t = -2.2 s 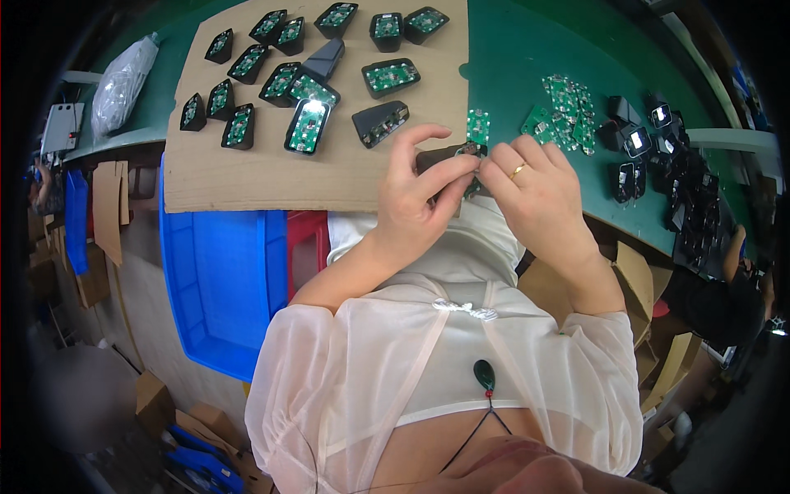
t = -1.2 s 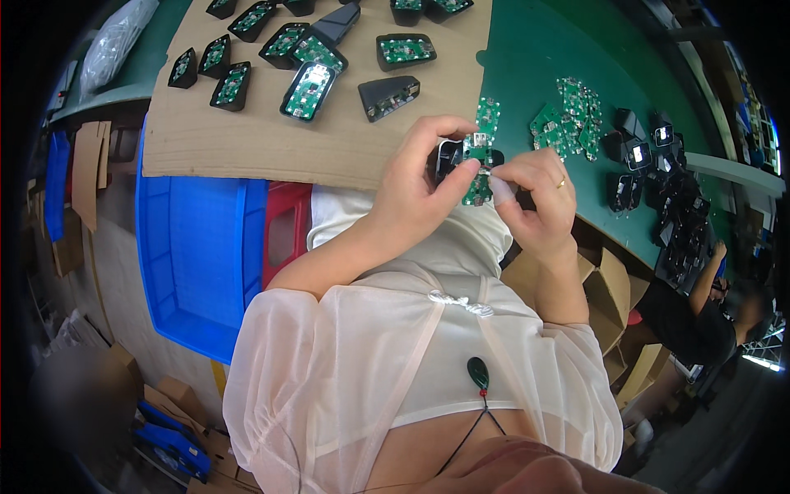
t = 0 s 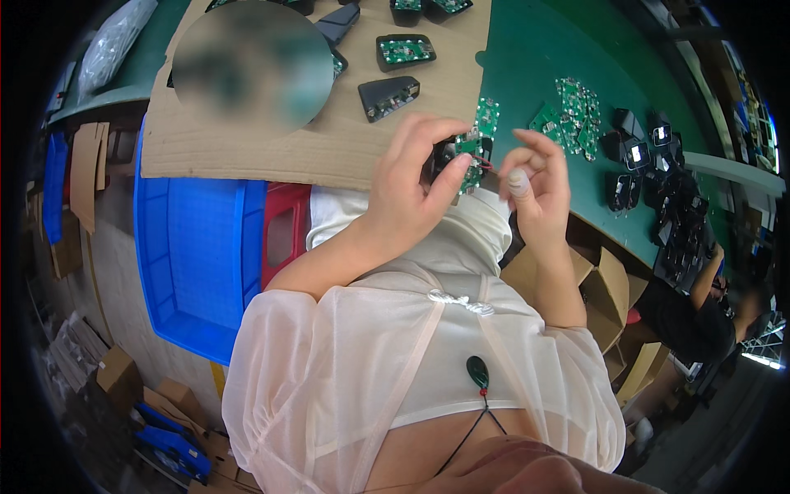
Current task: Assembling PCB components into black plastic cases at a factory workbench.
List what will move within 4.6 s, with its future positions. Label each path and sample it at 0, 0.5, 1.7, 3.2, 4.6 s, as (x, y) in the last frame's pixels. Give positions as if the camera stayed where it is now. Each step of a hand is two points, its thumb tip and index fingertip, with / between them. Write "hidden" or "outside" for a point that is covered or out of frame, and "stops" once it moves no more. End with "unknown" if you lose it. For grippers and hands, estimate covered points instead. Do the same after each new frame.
black plastic case: (449, 156) (461, 168) (450, 151) (463, 164) outside
green circuit board: (469, 162) (476, 168) (469, 155) (464, 166) outside
left hand: (464, 158)/(465, 128) (472, 165)/(475, 139) (459, 155)/(446, 114) (457, 168)/(451, 147) outside
right hand: (505, 168)/(517, 135) (482, 166)/(478, 159) (485, 160)/(479, 142) (477, 179)/(474, 165) (632, 118)/(639, 111)

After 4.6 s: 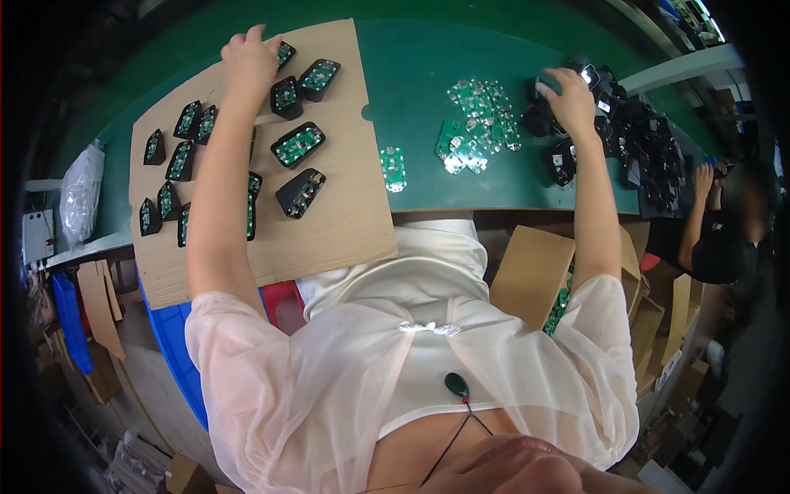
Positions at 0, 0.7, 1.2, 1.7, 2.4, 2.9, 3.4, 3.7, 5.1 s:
black plastic case: (283, 54) (263, 68) (263, 68) (263, 68) (263, 68) (263, 68) hidden hidden hidden
green circuit board: (284, 52) (258, 67) (258, 67) (258, 67) hidden hidden hidden hidden hidden
black plastic case: (543, 93) (420, 194) (394, 206) (394, 212) (391, 211) (394, 207) (385, 217) (383, 222) (373, 223)
green circuit board: hidden hidden hidden (466, 96) (400, 197) (397, 202) (398, 216) (401, 219) (393, 221)
left hand: (276, 36)/(259, 24) (406, 202)/(411, 172) (378, 213)/(385, 188) (379, 215)/(384, 190) (379, 200)/(382, 183) (388, 201)/(386, 184) (393, 215)/(380, 182) (397, 218)/(385, 185) (382, 221)/(367, 188)
right hand: (547, 80)/(550, 68) (444, 192)/(441, 160) (452, 158)/(450, 137) (470, 105)/(480, 95) (422, 204)/(431, 174) (417, 208)/(423, 183) (411, 203)/(407, 185) (405, 208)/(398, 193) (416, 215)/(411, 213)

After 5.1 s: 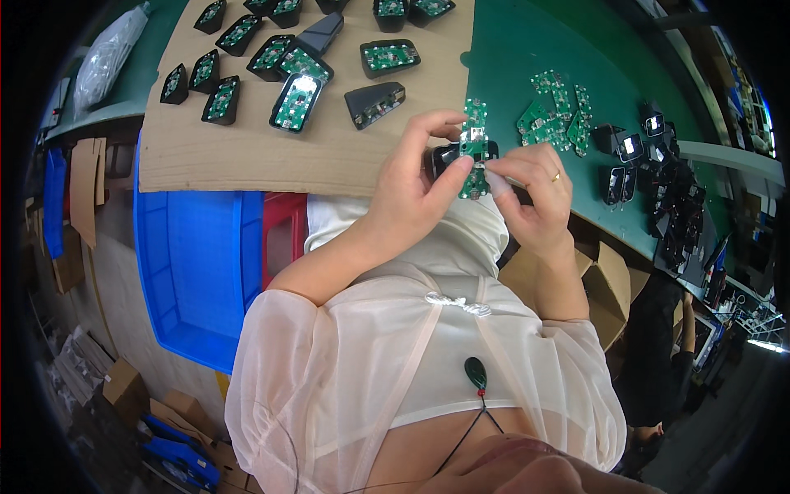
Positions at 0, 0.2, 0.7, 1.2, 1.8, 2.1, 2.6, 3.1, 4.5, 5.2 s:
black plastic case: (454, 158) (453, 159) (452, 158) (456, 160) (451, 160) (462, 166) (458, 157) (445, 160) (444, 162) (413, 148)
green circuit board: (474, 165) (473, 166) (469, 162) (477, 164) (471, 161) (479, 161) (470, 153) (463, 175) (447, 161) (413, 145)
left hand: (465, 160)/(462, 122) (464, 161)/(460, 123) (464, 162)/(464, 128) (469, 162)/(468, 132) (463, 161)/(465, 128) (471, 168)/(474, 135) (465, 160)/(463, 125) (443, 169)/(444, 137) (444, 165)/(434, 142) (411, 153)/(401, 119)
right hand: (495, 170)/(498, 164) (493, 170)/(498, 163) (486, 171)/(491, 165) (489, 175)/(495, 167) (487, 178)/(506, 135) (489, 168)/(478, 146) (474, 154)/(475, 136) (496, 178)/(507, 156) (464, 174)/(459, 160) (417, 169)/(425, 119)

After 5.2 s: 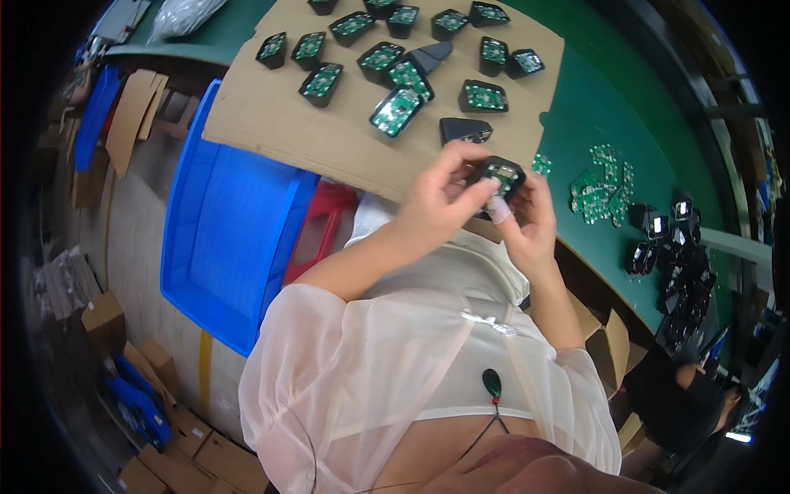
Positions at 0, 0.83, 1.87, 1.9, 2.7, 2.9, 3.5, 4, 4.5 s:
black plastic case: (496, 183) (280, 92) stops
green circuit board: (499, 180) (275, 89) stops
black plastic case: (641, 215) (642, 215) (611, 211) (604, 213) (530, 204) (531, 199) (528, 205) (535, 200) (527, 208)
green circuit board: hidden hidden hidden hidden hidden hidden (624, 179) (533, 206) (537, 195)
left hand: (492, 186)/(491, 155) (248, 79)/(232, 77) (550, 210)/(555, 180) (556, 212)/(560, 183) (512, 200)/(516, 187) (516, 193)/(520, 185) (517, 201)/(519, 190) (524, 197)/(526, 184) (527, 204)/(526, 187)
right hand: (489, 202)/(506, 162) (647, 206)/(654, 199) (613, 200)/(617, 197) (594, 200)/(599, 196) (607, 178)/(606, 150) (613, 176)/(608, 156) (631, 188)/(636, 175) (554, 226)/(564, 214) (555, 212)/(561, 205)

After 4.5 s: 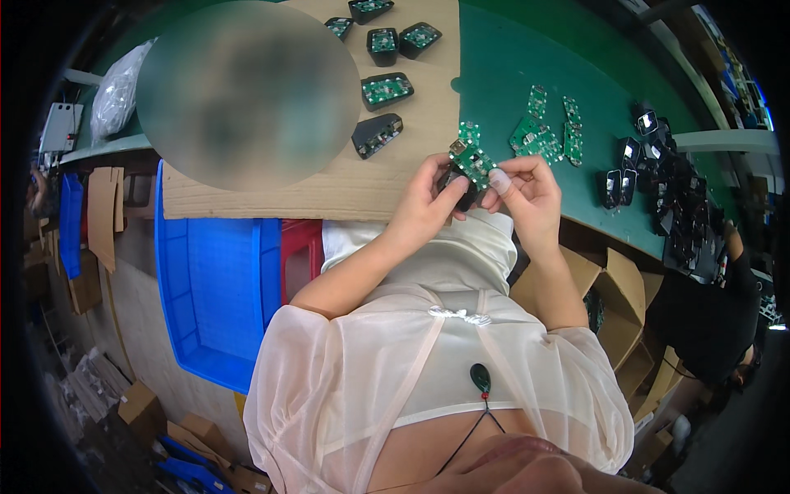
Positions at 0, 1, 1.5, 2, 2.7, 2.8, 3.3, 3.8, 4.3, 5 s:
black plastic case: (459, 183) (461, 180) (453, 188) (461, 175) (447, 184) (440, 186) (438, 185) (438, 186) (434, 185) (439, 173)
green circuit board: (473, 164) (476, 167) (472, 194) (472, 190) (462, 195) (460, 193) (457, 189) (458, 190) (457, 186) (458, 176)
left hand: (465, 177)/(461, 160) (463, 175)/(460, 154) (468, 193)/(468, 170) (469, 191)/(476, 180) (465, 196)/(466, 176) (459, 191)/(457, 165) (456, 195)/(452, 164) (456, 195)/(451, 164) (453, 191)/(448, 160) (445, 181)/(432, 142)
right hand: (495, 175)/(500, 166) (499, 175)/(503, 170) (483, 182)/(486, 176) (484, 189)/(490, 185) (485, 195)/(492, 186) (486, 198)/(492, 190) (483, 198)/(484, 189) (484, 200)/(485, 190) (487, 190)/(487, 160) (475, 178)/(479, 158)

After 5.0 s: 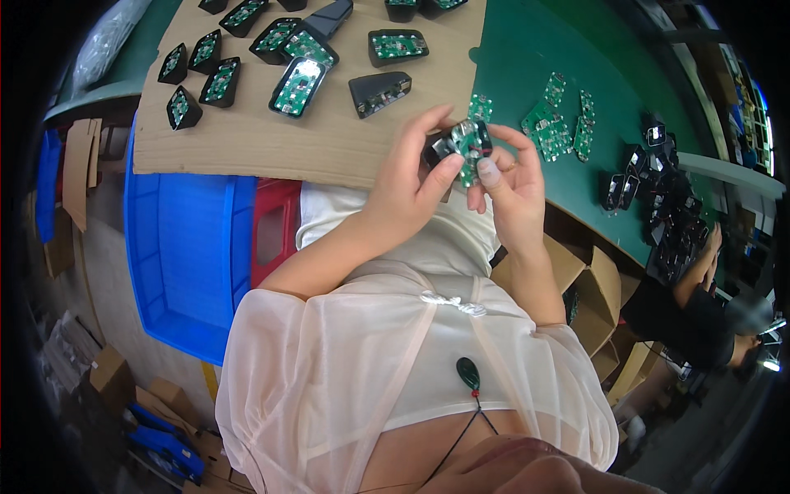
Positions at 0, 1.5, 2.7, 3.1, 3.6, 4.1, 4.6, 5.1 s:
black plastic case: (449, 144) (454, 156) (367, 73) (361, 68) stops
green circuit board: (468, 151) (457, 154) hidden (362, 67) stops
black plastic case: (634, 161) (634, 161) (634, 161) (640, 152) (508, 156) (475, 151) (449, 160) (442, 141)
green circuit board: (554, 89) (554, 89) (554, 89) (554, 89) (554, 89) (554, 89) (550, 88) (541, 74)
black case with fitted circuit board: (397, 46) (397, 46) (390, 33) (389, 26) stops
black case with fitted circuit board: (380, 93) (380, 93) (430, 74) (427, 67) stops
left hand: (452, 154)/(443, 109) (455, 162)/(449, 135) (419, 65)/(415, 47) (451, 83)/(464, 67) (497, 151)/(504, 135) (466, 154)/(471, 133) (450, 160)/(452, 138) (442, 131)/(441, 119)
right hand: (484, 156)/(490, 136) (474, 173)/(469, 155) (598, 130)/(607, 124) (626, 147)/(631, 141) (523, 185)/(546, 153) (487, 193)/(487, 181) (537, 94)/(566, 97) (543, 95)/(560, 83)

